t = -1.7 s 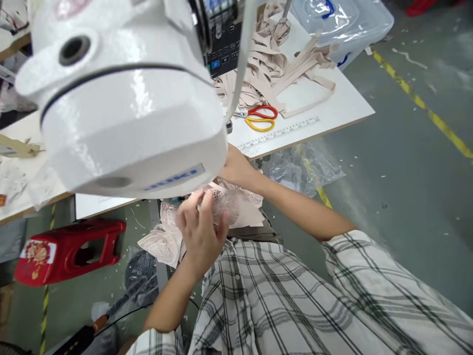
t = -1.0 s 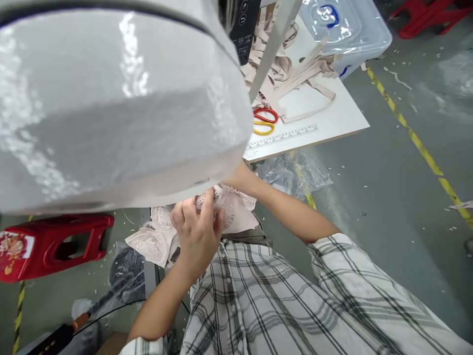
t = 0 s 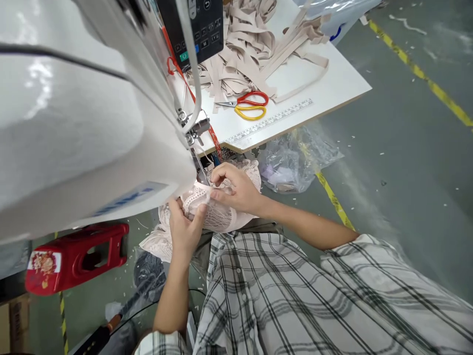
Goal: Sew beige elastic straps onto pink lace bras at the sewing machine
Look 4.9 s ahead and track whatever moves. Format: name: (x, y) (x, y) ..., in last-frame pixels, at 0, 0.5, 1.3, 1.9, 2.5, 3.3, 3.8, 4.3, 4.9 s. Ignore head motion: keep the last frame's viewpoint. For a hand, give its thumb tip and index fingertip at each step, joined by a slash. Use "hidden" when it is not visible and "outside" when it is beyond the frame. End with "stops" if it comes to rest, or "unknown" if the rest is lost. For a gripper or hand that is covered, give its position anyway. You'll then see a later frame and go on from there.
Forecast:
pink lace bra: (211, 209) (214, 204) (227, 256) (240, 253) (231, 241) (225, 228) (201, 233) (208, 232) (198, 227)
beige elastic strap: hidden hidden (189, 212) (150, 256) (178, 238) (205, 221) (201, 217) (223, 236) (213, 221)
left hand: (203, 203)/(185, 192) (209, 201)/(180, 188) (198, 245)/(215, 259) unknown
right hand: (209, 195)/(214, 184) (212, 198)/(217, 186) (238, 256)/(241, 251) (277, 241)/(274, 242) (253, 221)/(249, 213) (227, 214)/(231, 214) (212, 229)/(214, 228) (227, 238)/(226, 234) (216, 226)/(211, 226)

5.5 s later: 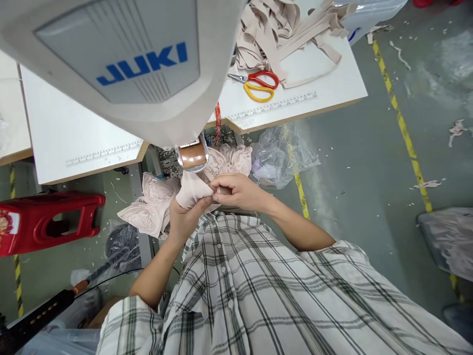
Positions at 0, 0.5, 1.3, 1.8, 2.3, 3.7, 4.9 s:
pink lace bra: (195, 191) (189, 184) (196, 182) (200, 183) (207, 181) (178, 168) (179, 166)
beige elastic strap: (213, 189) hidden hidden (224, 179) (233, 178) (202, 151) (196, 150)
left hand: (210, 196)/(209, 194) (206, 186)/(205, 186) (200, 191)/(199, 189) (215, 188)/(215, 191) (219, 184)/(217, 191) (190, 190)/(189, 167) (196, 181)/(197, 153)
right hand: (214, 195)/(212, 197) (210, 190)/(207, 187) (223, 182)/(228, 176) (225, 185)/(229, 181) (225, 185)/(221, 186) (202, 155)/(218, 153) (209, 156)/(197, 157)

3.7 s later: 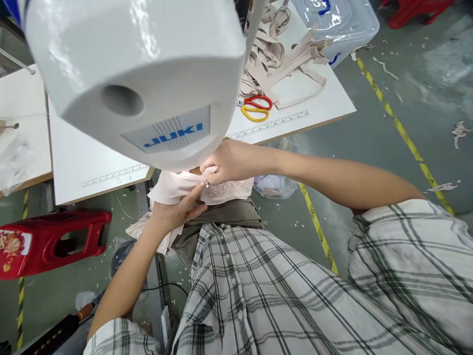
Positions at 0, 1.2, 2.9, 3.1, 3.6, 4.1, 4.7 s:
pink lace bra: (188, 188) (190, 188) (194, 184) (195, 182) (191, 186) (202, 190) (214, 198)
beige elastic strap: (209, 173) (204, 173) (205, 179) (209, 177) (201, 180) (217, 164) (212, 200)
left hand: (199, 208)/(198, 187) (205, 200)/(206, 176) (210, 188)/(201, 165) (211, 189)/(202, 166) (207, 191)/(198, 169) (230, 212)/(209, 187) (213, 199)/(215, 214)
right hand: (211, 177)/(225, 176) (216, 178)/(206, 178) (197, 145)/(188, 132) (202, 141)/(199, 127) (210, 149)/(207, 141) (221, 180)/(218, 174) (217, 200)/(217, 203)

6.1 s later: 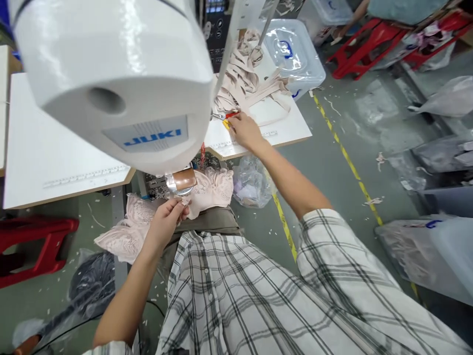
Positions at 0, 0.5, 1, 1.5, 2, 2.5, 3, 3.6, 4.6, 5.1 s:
pink lace bra: (194, 202) (180, 211) (185, 208) (175, 213) (173, 211) (174, 211) (175, 211) (188, 206) (176, 195) (173, 193)
red and yellow scissors: (228, 119) (241, 149) (214, 215) (222, 218) (205, 216) (215, 216) (217, 214) hidden (238, 118) (238, 118)
beige elastic strap: (185, 200) (177, 209) (179, 206) (172, 209) (165, 207) (168, 208) (169, 208) (186, 212) (192, 174) (190, 180)
left hand: (185, 203)/(185, 212) (176, 206)/(177, 215) (180, 205)/(183, 217) (169, 208)/(175, 215) (168, 209)/(173, 219) (172, 209)/(175, 221) (173, 210)/(176, 221) (184, 213)/(191, 223) (200, 226)/(183, 193) (191, 206)/(184, 182)
right hand: (233, 127)/(229, 119) (238, 154)/(242, 147) (216, 225)/(211, 212) (223, 228)/(215, 213) (204, 225)/(196, 211) (211, 223)/(204, 213) (212, 223)/(208, 213) (206, 198)/(202, 186) (190, 177)/(191, 177) (185, 156)/(183, 155)

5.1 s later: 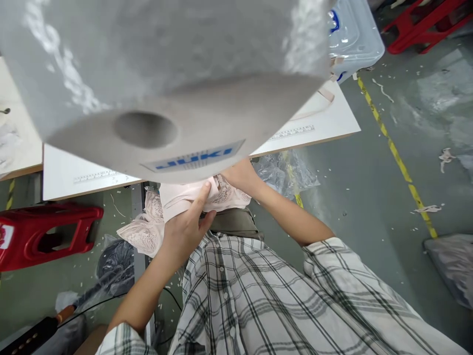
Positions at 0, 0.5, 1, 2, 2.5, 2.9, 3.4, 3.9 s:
pink lace bra: (194, 197) (192, 197) (192, 197) (196, 195) (200, 194) (227, 206) (279, 243) (265, 273)
left hand: (213, 212)/(205, 186) (210, 210)/(203, 182) (209, 208)/(202, 181) (218, 211)/(212, 184) (224, 214)/(199, 180) (254, 240)/(239, 205) (294, 286)/(313, 251) (271, 311)/(276, 324)

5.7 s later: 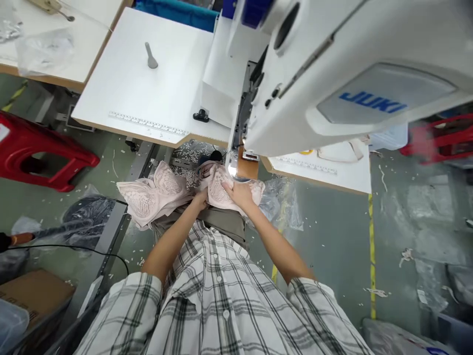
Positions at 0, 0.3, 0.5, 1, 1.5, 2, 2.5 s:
pink lace bra: (211, 187) (157, 194) (152, 194) (184, 183) stops
pink lace bra: (242, 190) (242, 190) (229, 192) (248, 232) (244, 207) (248, 203) (248, 202)
left hand: (215, 185)/(212, 184) (152, 190)/(151, 198) (150, 204)/(148, 214) (264, 189)/(258, 190) (274, 190)/(257, 201) (293, 200)/(277, 206) (290, 201)/(277, 208)
right hand: (227, 181)/(232, 179) (232, 181)/(230, 181) (203, 197)/(202, 183) (297, 225)/(290, 233) (343, 123)/(339, 123) unknown

